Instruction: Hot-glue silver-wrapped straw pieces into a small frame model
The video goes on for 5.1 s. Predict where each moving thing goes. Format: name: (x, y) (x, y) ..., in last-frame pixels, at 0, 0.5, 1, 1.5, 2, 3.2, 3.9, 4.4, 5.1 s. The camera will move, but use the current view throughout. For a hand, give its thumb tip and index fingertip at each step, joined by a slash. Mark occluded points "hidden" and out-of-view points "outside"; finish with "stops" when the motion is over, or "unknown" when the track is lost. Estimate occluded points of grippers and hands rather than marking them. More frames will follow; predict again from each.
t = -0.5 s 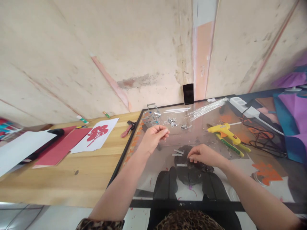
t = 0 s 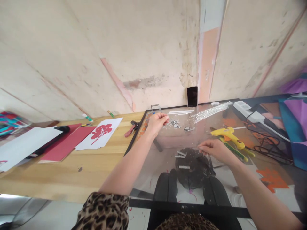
thin clear strand of dried hot glue: hidden hidden hidden hidden hidden hidden (185, 136) (168, 132) (175, 130)
left hand: (169, 117)/(168, 117) (177, 118)/(177, 118) (199, 146)/(201, 143) (195, 140)/(195, 143) (191, 116)/(192, 117) (139, 19)/(137, 23) (184, 137)/(187, 137) (167, 128)/(171, 132) (174, 132)/(174, 131)
right hand: (201, 147)/(200, 150) (213, 135)/(214, 139) (215, 135)/(215, 138) (215, 134)/(215, 137) (203, 142)/(202, 145) (212, 134)/(211, 142) (197, 130)/(184, 137) (175, 136)/(169, 132) (183, 140)/(175, 130)

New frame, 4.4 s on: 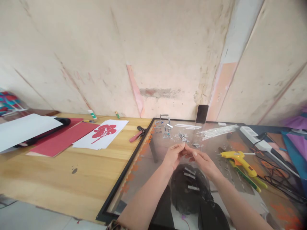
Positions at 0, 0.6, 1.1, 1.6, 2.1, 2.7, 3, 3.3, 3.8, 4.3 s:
thin clear strand of dried hot glue: (185, 147) (190, 146) (189, 147) (188, 147) (190, 150) (191, 148) (192, 147) (193, 147) (190, 149) (192, 147)
left hand: (185, 144)/(187, 147) (190, 148)/(189, 147) (185, 146)/(187, 148) (185, 146)/(186, 146) (184, 144)/(185, 146) (187, 146)/(189, 147) (187, 147)/(189, 147) (188, 147)/(190, 148) (187, 146)/(188, 147) (184, 144)/(186, 144)
right hand: (194, 153)/(186, 147) (197, 158)/(190, 146) (197, 152)/(194, 146) (194, 154)/(189, 149) (193, 153)/(191, 154) (195, 151)/(193, 152) (198, 149)/(197, 149) (198, 149)/(196, 151) stops

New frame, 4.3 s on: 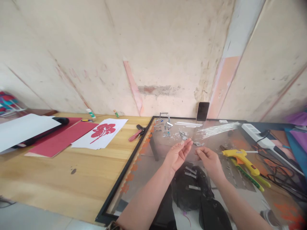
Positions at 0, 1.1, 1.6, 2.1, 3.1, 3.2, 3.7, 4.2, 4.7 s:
left hand: (185, 143)/(186, 143) (192, 148)/(196, 150) (188, 147)/(187, 149) (180, 137)/(177, 145) (185, 127)/(184, 128) (186, 127)/(183, 128) (185, 124)/(183, 124) (180, 134)/(179, 136) (174, 144)/(170, 137)
right hand: (198, 150)/(196, 152) (198, 150)/(193, 148) (198, 155)/(192, 149) (208, 147)/(203, 144) (213, 145)/(208, 142) (213, 145)/(207, 142) (212, 146)/(207, 143) (212, 146)/(212, 152) (211, 147)/(212, 148)

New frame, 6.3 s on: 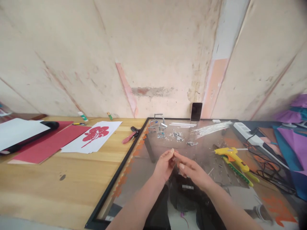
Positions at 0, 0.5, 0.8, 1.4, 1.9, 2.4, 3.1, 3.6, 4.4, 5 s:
left hand: (174, 150)/(176, 154) (170, 147)/(170, 154) (163, 144)/(164, 148) (181, 159)/(185, 157) (180, 158)/(183, 158) (180, 156)/(181, 157) (170, 150)/(171, 145) (198, 182)/(205, 182) (198, 190)/(201, 194) (199, 186)/(205, 187)
right hand: (180, 165)/(175, 153) (173, 180)/(172, 154) (192, 155)/(194, 153) (188, 165)/(182, 159) (189, 175)/(183, 159) (179, 186)/(181, 157) (210, 164)/(207, 169) (218, 194)/(205, 183) (210, 221)/(202, 192) (226, 208)/(207, 187)

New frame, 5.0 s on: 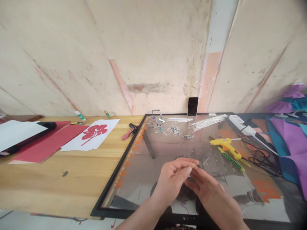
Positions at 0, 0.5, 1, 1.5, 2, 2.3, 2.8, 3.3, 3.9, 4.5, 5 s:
thin clear strand of dried hot glue: hidden hidden hidden hidden hidden (199, 150) (185, 150) (184, 151) (189, 146) (187, 150) (185, 150)
left hand: (192, 169)/(197, 170) (170, 139)/(168, 139) (182, 146)/(180, 149) (175, 148)/(176, 148) (175, 148)/(177, 148) (178, 148)/(181, 147) (183, 152)/(183, 150) (184, 153)/(184, 153) (161, 133)/(163, 131) (187, 150)/(187, 150) (184, 150)/(184, 151)
right hand: (216, 186)/(199, 170) (223, 180)/(229, 188) (220, 161)/(216, 161) (214, 157)/(215, 157) (215, 152)/(216, 156) (204, 151)/(203, 153) (191, 152)/(189, 154) (185, 151)/(186, 152) (193, 144)/(193, 148) (189, 148)/(191, 151) (189, 147)/(187, 151)

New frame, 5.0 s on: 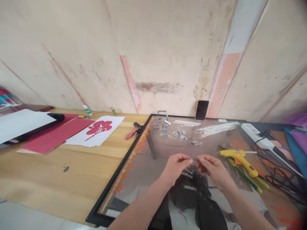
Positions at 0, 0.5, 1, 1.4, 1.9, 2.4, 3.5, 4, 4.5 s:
thin clear strand of dried hot glue: (194, 160) (194, 163) (207, 158) hidden hidden hidden hidden hidden hidden
left hand: (193, 161)/(193, 162) (193, 162)/(192, 162) (188, 158)/(187, 159) (180, 152)/(180, 154) (181, 153)/(181, 155) (179, 151)/(179, 152) (164, 150)/(165, 150) stops
right hand: (200, 159)/(197, 161) (197, 164)/(198, 168) (214, 161)/(210, 163) (223, 172)/(219, 173) (232, 184)/(222, 177) (222, 187)/(207, 174) (215, 175)/(217, 178) unknown

